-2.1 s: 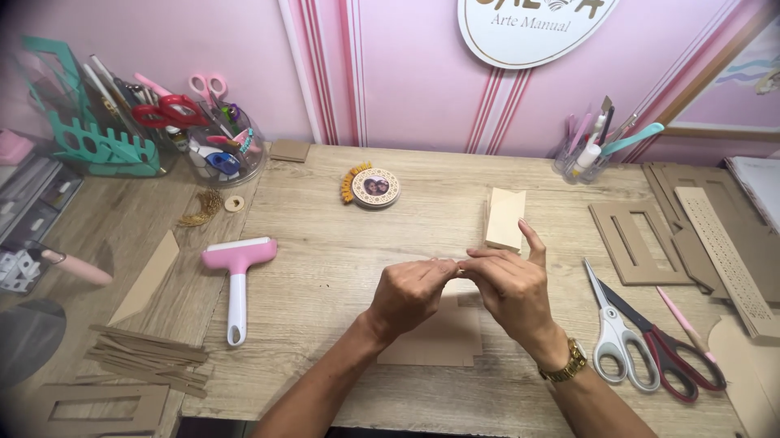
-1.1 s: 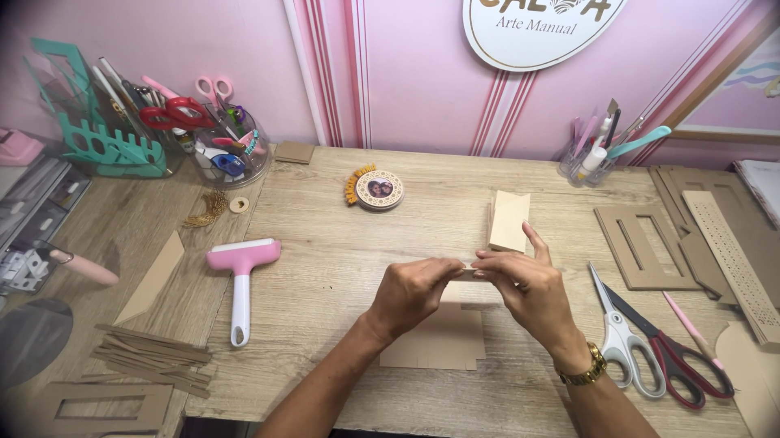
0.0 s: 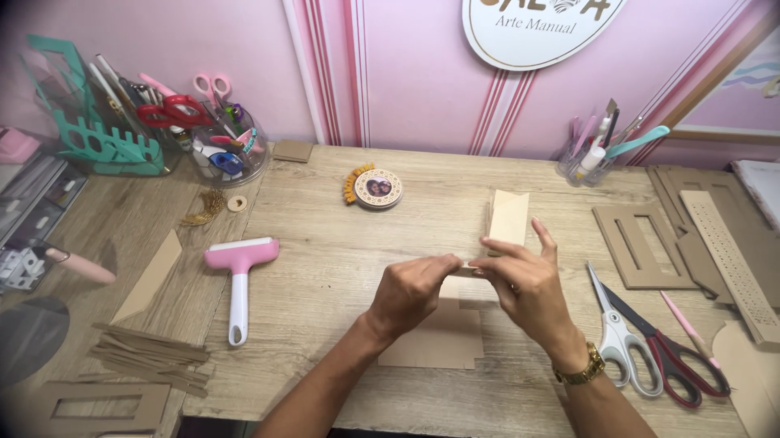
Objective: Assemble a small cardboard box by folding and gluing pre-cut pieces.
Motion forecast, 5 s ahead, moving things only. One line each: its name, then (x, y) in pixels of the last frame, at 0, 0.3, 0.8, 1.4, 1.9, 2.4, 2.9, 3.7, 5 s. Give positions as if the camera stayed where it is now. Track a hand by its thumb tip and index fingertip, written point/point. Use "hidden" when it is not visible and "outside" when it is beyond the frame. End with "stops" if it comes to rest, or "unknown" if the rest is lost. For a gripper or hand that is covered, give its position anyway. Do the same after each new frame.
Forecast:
folded tan cardboard box: (467, 273) (466, 270) (470, 251) (468, 260) (467, 267) (460, 275) (458, 285) (458, 296) (474, 277)
white glue bottle with yellow tip: (591, 162) (591, 162) (591, 162) (591, 162) (591, 162) (591, 162) (591, 162) (591, 162) (599, 148)
left hand: (448, 264)/(459, 270) (446, 263)/(458, 267) (448, 252)/(439, 232) (459, 265)/(458, 242) (462, 273)/(453, 230) (449, 261)/(451, 255) (447, 260)/(448, 260) (461, 275)/(466, 273) (457, 280)/(477, 268)
right hand: (476, 268)/(470, 266) (476, 270)/(471, 266) (493, 254)/(489, 246) (482, 260)/(478, 247) (487, 275)/(506, 233) (475, 283)/(490, 244) (476, 284)/(483, 245) (476, 278)/(473, 262) (590, 139)/(600, 148)

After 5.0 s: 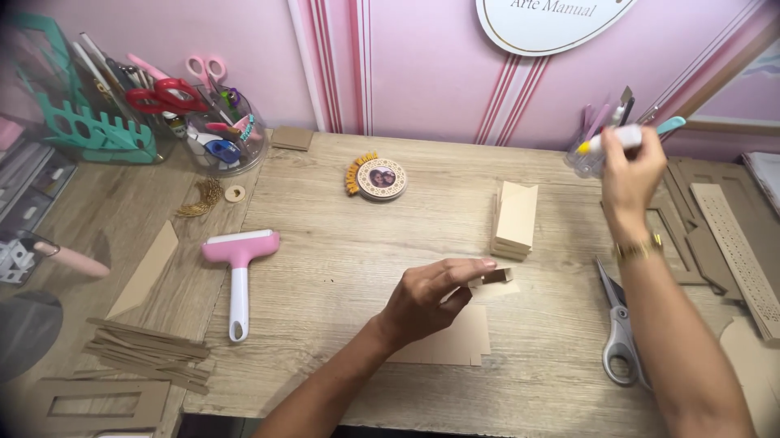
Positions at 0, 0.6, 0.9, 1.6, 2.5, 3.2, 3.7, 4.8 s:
folded tan cardboard box: (484, 276) (483, 280) (480, 280) (465, 285) (481, 284) (480, 281) (481, 281) (487, 276)
white glue bottle with yellow tip: (615, 140) (547, 277) (545, 285) (518, 290) (595, 249) (554, 295) (519, 310) (608, 146)
left hand: (466, 278)/(489, 267) (469, 286)/(484, 259) (473, 286)/(488, 260) (479, 292)/(489, 262) (471, 288)/(484, 273) (470, 286)/(481, 275) (469, 283)/(479, 272) (473, 279)/(483, 278)
right hand: (606, 130)/(615, 139) (534, 279)/(547, 268) (533, 284)/(541, 275) (504, 287)/(511, 276) (588, 265)/(599, 234) (542, 290)/(549, 285) (504, 308)/(513, 301) (601, 142)/(628, 135)

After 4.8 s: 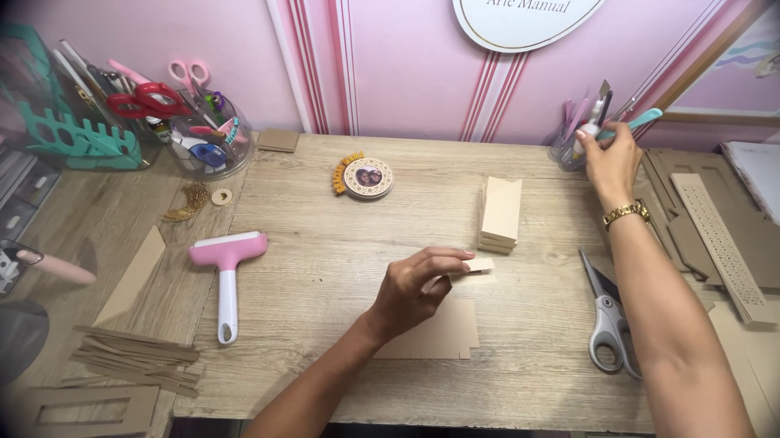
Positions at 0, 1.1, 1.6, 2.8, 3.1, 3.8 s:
folded tan cardboard box: (468, 266) (462, 263) (458, 258) (466, 291) (462, 297) (458, 299)
left hand: (455, 271)/(464, 269) (468, 278)/(457, 265) (465, 271)/(451, 235) (460, 271)/(458, 250) stops
right hand: (579, 134)/(604, 126) (478, 268)/(491, 261) (472, 274)/(486, 263) (485, 268)/(485, 248) (482, 258)/(476, 250) (478, 262)/(469, 251)

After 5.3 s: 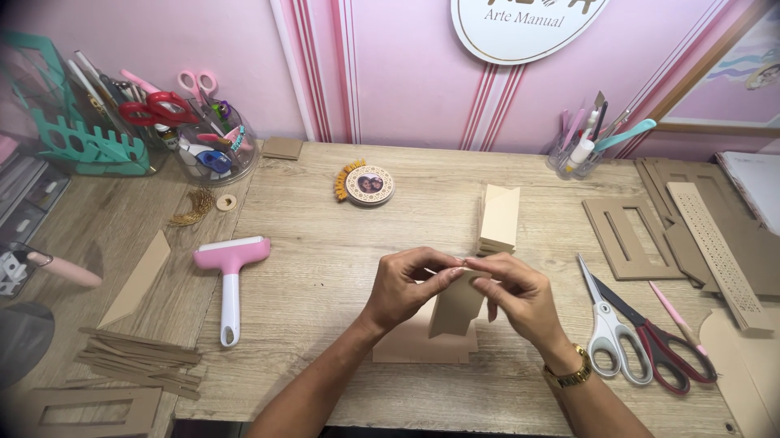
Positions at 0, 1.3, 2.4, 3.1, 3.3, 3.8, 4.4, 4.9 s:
folded tan cardboard box: (457, 304) (458, 301) (456, 305) (469, 284) (471, 256) (497, 245) (513, 203) (506, 206)
pre-cut tan cardboard template: (418, 333) (418, 333) (418, 333) (418, 333) (418, 333) (418, 333) (429, 320) (427, 316)
left hand: (460, 269)/(461, 262) (459, 275)/(458, 263) (455, 265)/(446, 261) (453, 261)/(451, 239) (435, 244)/(436, 224) (457, 270)/(441, 225) (426, 325)/(422, 256) (423, 314)/(414, 271)
right hand: (475, 281)/(471, 261) (475, 274)/(467, 263) (477, 274)/(480, 266) (519, 250)/(484, 249) (519, 274)/(491, 230) (494, 266)/(501, 245) (521, 212)/(528, 207) (473, 265)/(469, 250)

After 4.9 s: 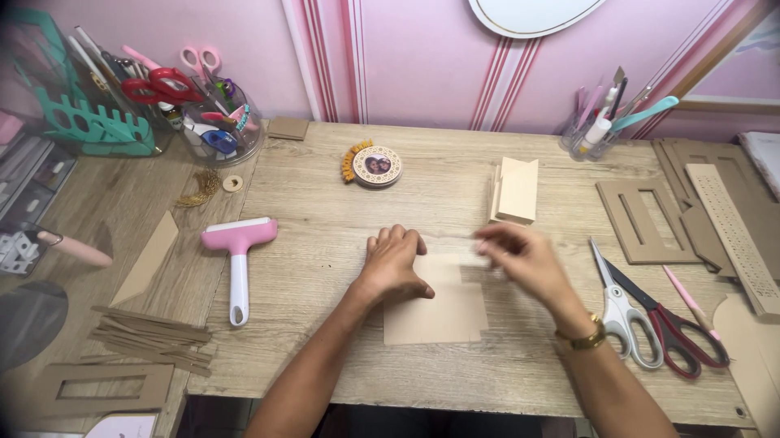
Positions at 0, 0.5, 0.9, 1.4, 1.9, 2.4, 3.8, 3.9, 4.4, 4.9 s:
pre-cut tan cardboard template: (434, 301) (450, 280) (462, 276) (476, 261) (470, 260) (466, 235) (465, 252) (467, 254) (453, 232) (455, 231)
left hand: (429, 297)/(420, 255) (449, 254)/(431, 209) (461, 245)/(456, 219) (463, 253)/(471, 252) (455, 238)/(454, 243) (429, 215)/(450, 203) (446, 235)/(456, 229) (442, 233)/(457, 209) (415, 208)/(433, 198) (415, 208)/(429, 196)
right hand: (480, 249)/(476, 234) (472, 247)/(475, 228) (460, 264)/(464, 252) (471, 249)/(496, 231) (496, 238)/(492, 238) (503, 231)/(512, 212) (499, 238)/(499, 233) (512, 233)/(508, 228) (494, 235)/(504, 230) (471, 250)/(474, 242)

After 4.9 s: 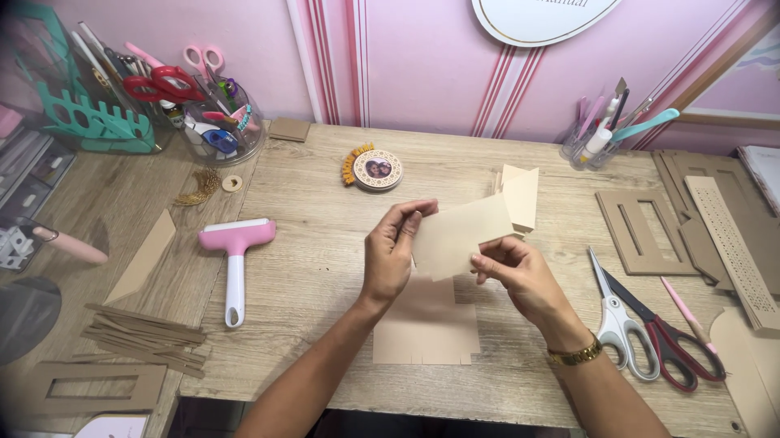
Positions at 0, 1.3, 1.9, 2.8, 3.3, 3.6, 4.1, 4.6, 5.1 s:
pre-cut tan cardboard template: (459, 237) (464, 289) (476, 273) (465, 296) (467, 285) (471, 282) (478, 291) (480, 260) (483, 252)
left hand: (418, 212)/(433, 202) (469, 260)/(471, 257) (467, 264)/(472, 236) (464, 260)/(466, 255) (462, 267)/(463, 238) (454, 243)/(465, 239) (456, 260)/(460, 251) (429, 222)/(451, 219) (444, 237)/(452, 226)
right hand: (473, 257)/(476, 248) (476, 257)/(479, 253) (479, 261)/(485, 236) (477, 258)/(477, 257) (484, 253)/(479, 251) (497, 240)/(493, 256) (483, 250)/(490, 257) (496, 233)/(498, 234) (504, 234)/(510, 237)

